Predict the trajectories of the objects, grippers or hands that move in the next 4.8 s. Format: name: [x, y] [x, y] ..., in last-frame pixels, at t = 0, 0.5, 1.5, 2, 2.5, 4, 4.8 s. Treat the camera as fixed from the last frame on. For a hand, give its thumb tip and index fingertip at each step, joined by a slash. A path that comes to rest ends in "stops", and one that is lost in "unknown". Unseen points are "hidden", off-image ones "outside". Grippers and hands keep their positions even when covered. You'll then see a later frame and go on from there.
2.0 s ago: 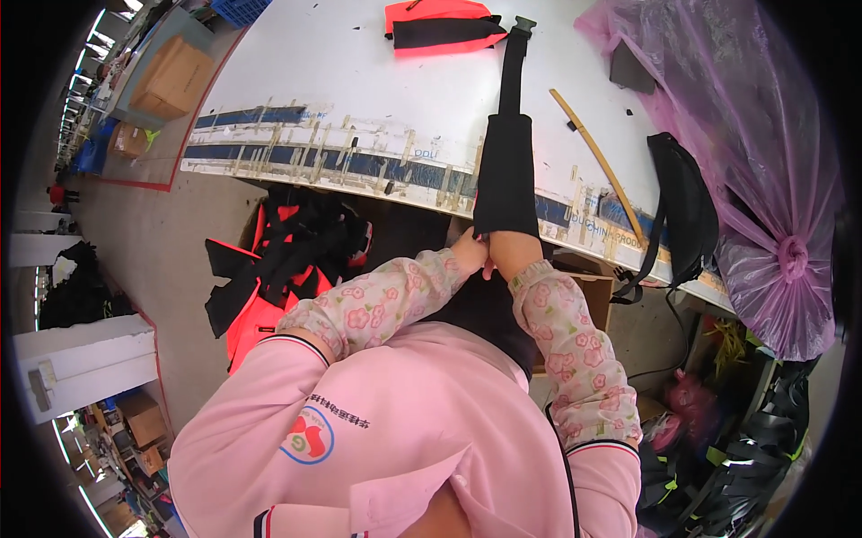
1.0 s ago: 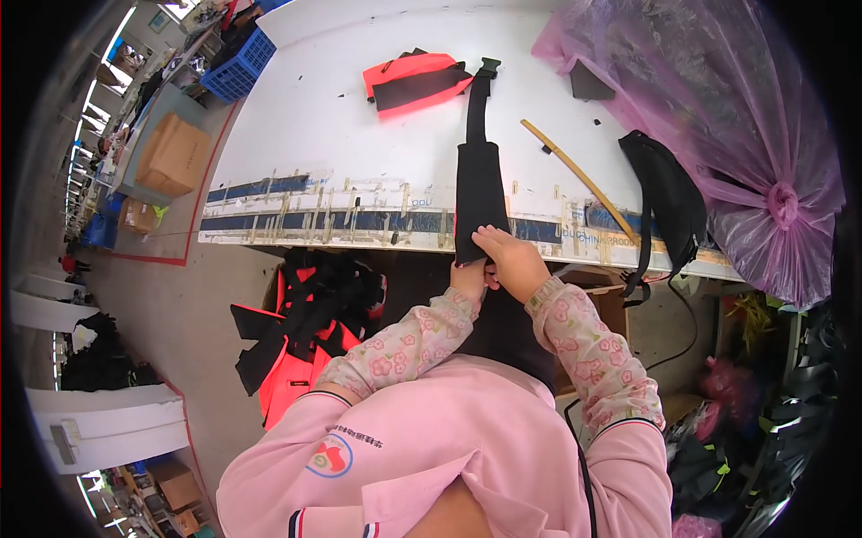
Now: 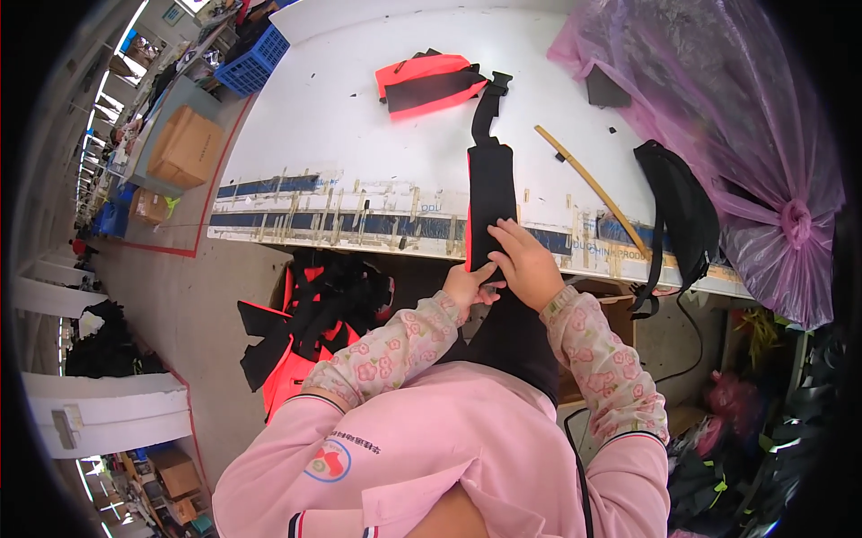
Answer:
black and neon-red padded strap: [492, 204] [491, 225] [503, 221] [490, 256] [492, 260] [430, 100] [477, 223]
flat bamboo stick: [595, 188] [595, 188] [595, 188] [595, 188] [595, 188] [586, 196] [539, 320]
left hand: [493, 266]/[495, 274] [498, 276]/[500, 282] [504, 273]/[506, 279] [477, 199]/[496, 193] [419, 185]/[498, 174] [368, 61]/[381, 61] [446, 187]/[455, 187]
right hand: [497, 259]/[495, 236] [459, 215]/[478, 178] [528, 273]/[523, 282] [529, 320]/[534, 327] [531, 321]/[531, 331] [627, 271]/[623, 260] [595, 374]/[584, 380]

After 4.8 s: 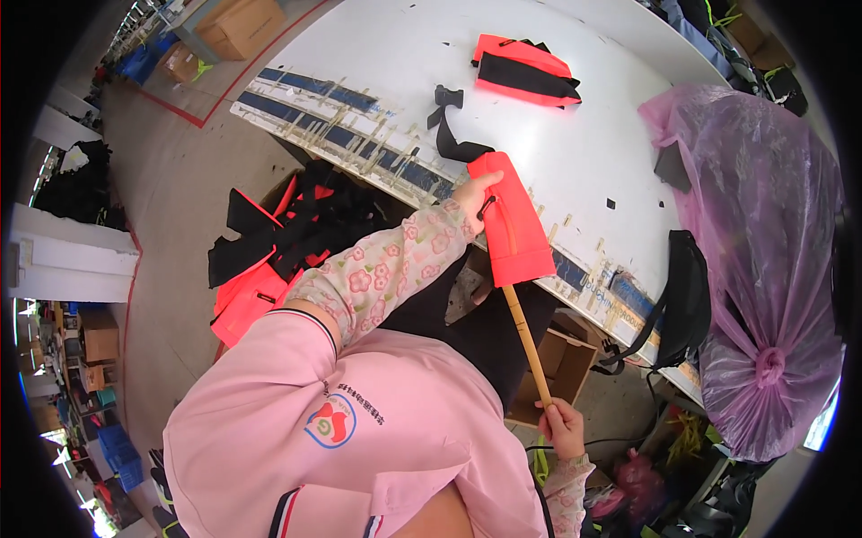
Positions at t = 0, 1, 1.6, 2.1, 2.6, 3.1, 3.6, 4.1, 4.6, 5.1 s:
black and neon-red padded strap: [512, 222] [518, 245] [508, 275] [512, 251] [231, 246] [243, 298] stops
black and neon-red padded strap: [525, 79] [525, 79] [525, 79] [525, 79] [525, 79] [525, 79] [525, 79] [534, 135] [536, 227] [548, 229]
flat bamboo stick: [525, 336] [514, 327] [516, 357] [509, 339] [605, 267] [625, 232] [645, 258] stops
left hand: [502, 175]/[508, 179] [525, 212]/[522, 203] [471, 119]/[487, 144] [511, 201]/[521, 198] [260, 214]/[276, 204] [255, 292]/[236, 277] [472, 107]/[477, 88] [515, 171]/[520, 162] [467, 253]/[476, 219] [520, 254]/[517, 250]
right hand: [552, 407]/[540, 407] [517, 332]/[504, 334] [521, 361]/[508, 364] [512, 350]/[501, 348] [601, 346]/[590, 346] [634, 289]/[634, 284] [610, 267]/[622, 257] [605, 272]/[617, 262] [506, 288]/[532, 249] [544, 277]/[547, 263]

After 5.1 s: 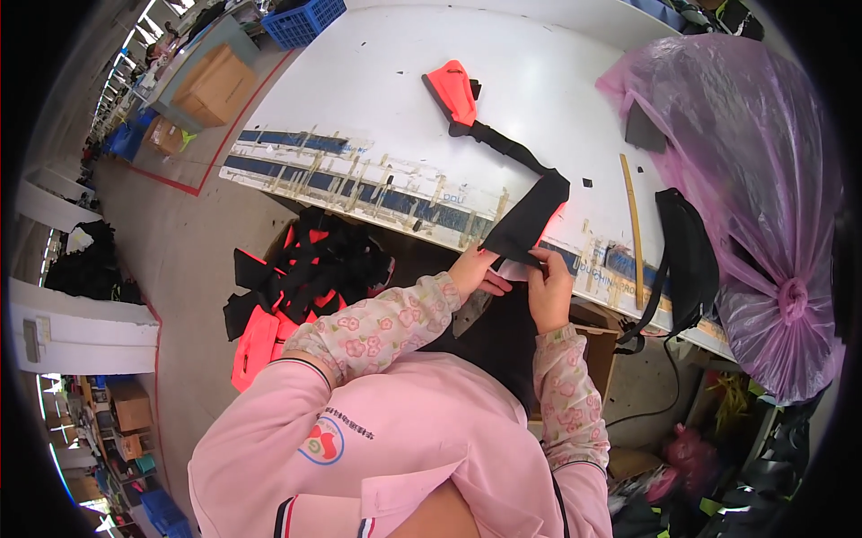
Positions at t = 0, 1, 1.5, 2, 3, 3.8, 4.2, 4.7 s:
black and neon-red padded strap: [528, 222] [521, 229] [611, 31] [520, 217] [511, 225] [529, 238] [527, 229] [521, 226]
left hand: [507, 252]/[507, 250] [507, 265]/[517, 272] [592, 65]/[590, 87] [506, 252]/[517, 261] [513, 272]/[520, 273] [511, 286]/[523, 282] [515, 269]/[527, 277] [515, 272]/[528, 281]
right hand: [536, 269]/[535, 255] [523, 284]/[531, 262] [600, 88]/[616, 77] [525, 271]/[530, 251] [523, 282]/[526, 261] [530, 232]/[559, 200] [533, 215]/[550, 185] [639, 276]/[645, 260]

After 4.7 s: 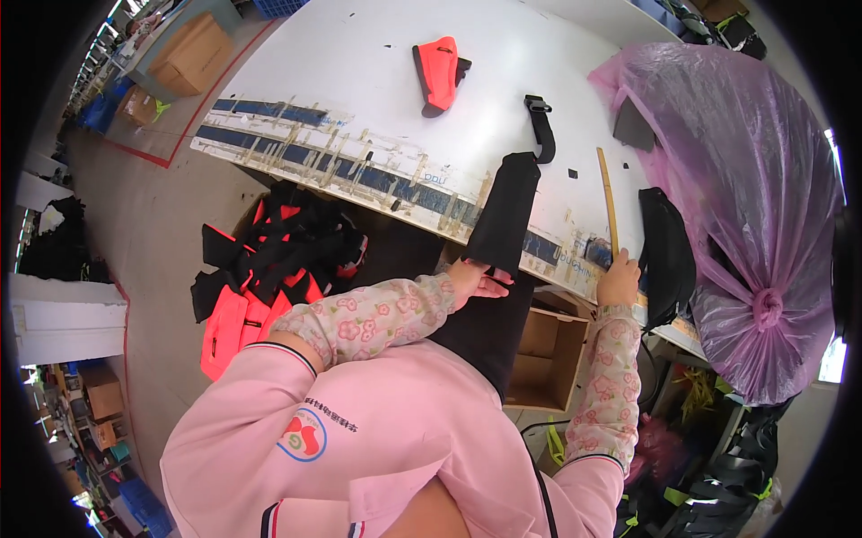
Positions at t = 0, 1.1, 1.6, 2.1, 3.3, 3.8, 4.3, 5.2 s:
black and neon-red padded strap: [504, 213] [511, 228] [495, 215] [503, 216] [467, 91] [505, 196] [504, 199] [541, 177]
flat bamboo stick: [610, 213] [526, 299] [517, 298] [511, 295] [541, 227] [607, 225] stops
dark grey foam pad: [633, 126] [633, 126] [633, 126] [633, 126] [633, 126] [633, 126] [625, 132] [553, 255]
left hand: [493, 258]/[506, 268] [505, 285]/[518, 286] [499, 274]/[510, 275] [499, 275]/[507, 278] [468, 140]/[481, 152] [491, 245]/[495, 265] [494, 250]/[498, 264] [541, 225]/[551, 229]
right hand: [616, 270]/[624, 255] [523, 307]/[519, 319] [517, 329]/[507, 341] [512, 314]/[500, 324] [572, 300]/[570, 302] [632, 157]/[626, 159] [625, 155]/[621, 156] [576, 301]/[569, 265]

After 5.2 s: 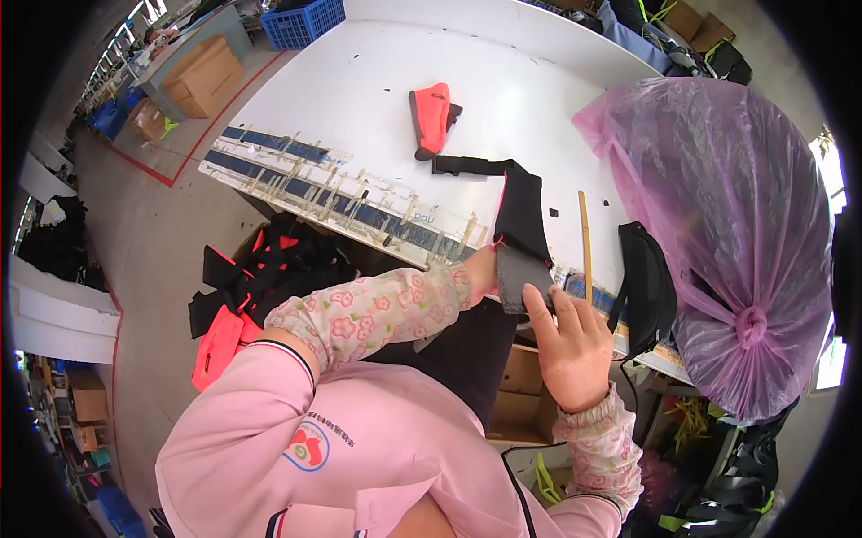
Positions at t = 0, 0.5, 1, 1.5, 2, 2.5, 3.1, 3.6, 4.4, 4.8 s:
black and neon-red padded strap: [521, 215] [515, 228] [507, 240] [496, 254] [494, 244] [495, 243] [487, 237] [489, 234] [484, 248] [392, 246]
dark grey foam pad: [521, 278] [492, 280] hidden hidden hidden hidden hidden hidden hidden hidden
left hand: [520, 260]/[530, 264] [511, 280]/[519, 278] [498, 289]/[507, 282] [483, 313]/[490, 312] [488, 309]/[496, 310] [471, 297]/[482, 296] [474, 295]/[483, 301] [467, 274]/[474, 292] [469, 305]/[466, 309] [376, 290]/[376, 291]
right hand: [549, 325]/[540, 290] [505, 296]/[511, 263] [493, 302]/[494, 289] [476, 320]/[477, 308] [478, 306]/[482, 312] [466, 294]/[473, 306] [484, 301]/[475, 273] [481, 301]/[472, 281] [472, 203]/[501, 181] [540, 239]/[550, 218]

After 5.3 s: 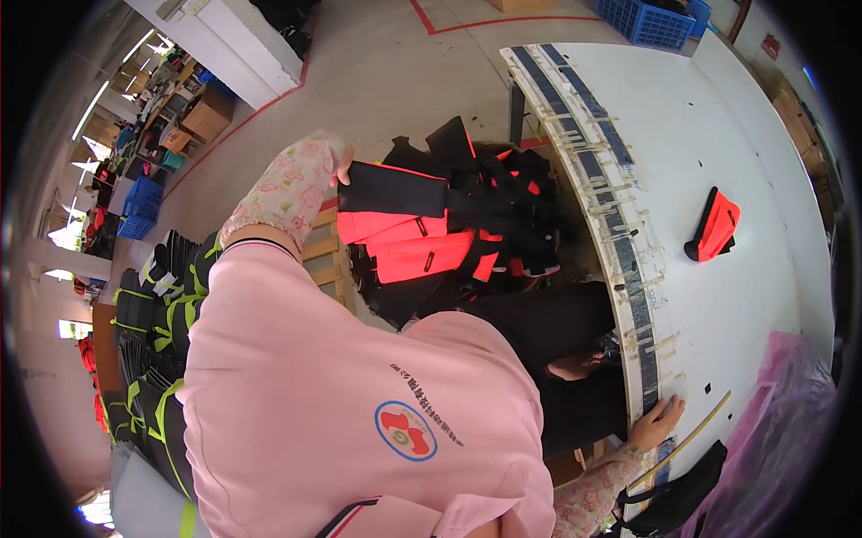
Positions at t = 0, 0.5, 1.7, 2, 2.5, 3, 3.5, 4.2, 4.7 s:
black and neon-red padded strap: [715, 225] [715, 225] [715, 239] [707, 371] [689, 342] [689, 341] [685, 375] [674, 362] [672, 366]
left hand: [346, 185]/[336, 184] [408, 181]/[412, 153] [709, 293]/[705, 282] [744, 355]/[733, 351] [661, 342]/[664, 320] [667, 341]/[669, 336] [649, 371]/[657, 364] [641, 360]/[644, 355] [639, 366]/[635, 373]
right hand: [666, 403]/[678, 398] [667, 405]/[678, 401] [668, 407]/[681, 402] [678, 367]/[731, 369] [710, 366]/[717, 376] [687, 368]/[679, 366] [637, 388]/[673, 377] [635, 386]/[655, 385] [629, 384]/[652, 385]

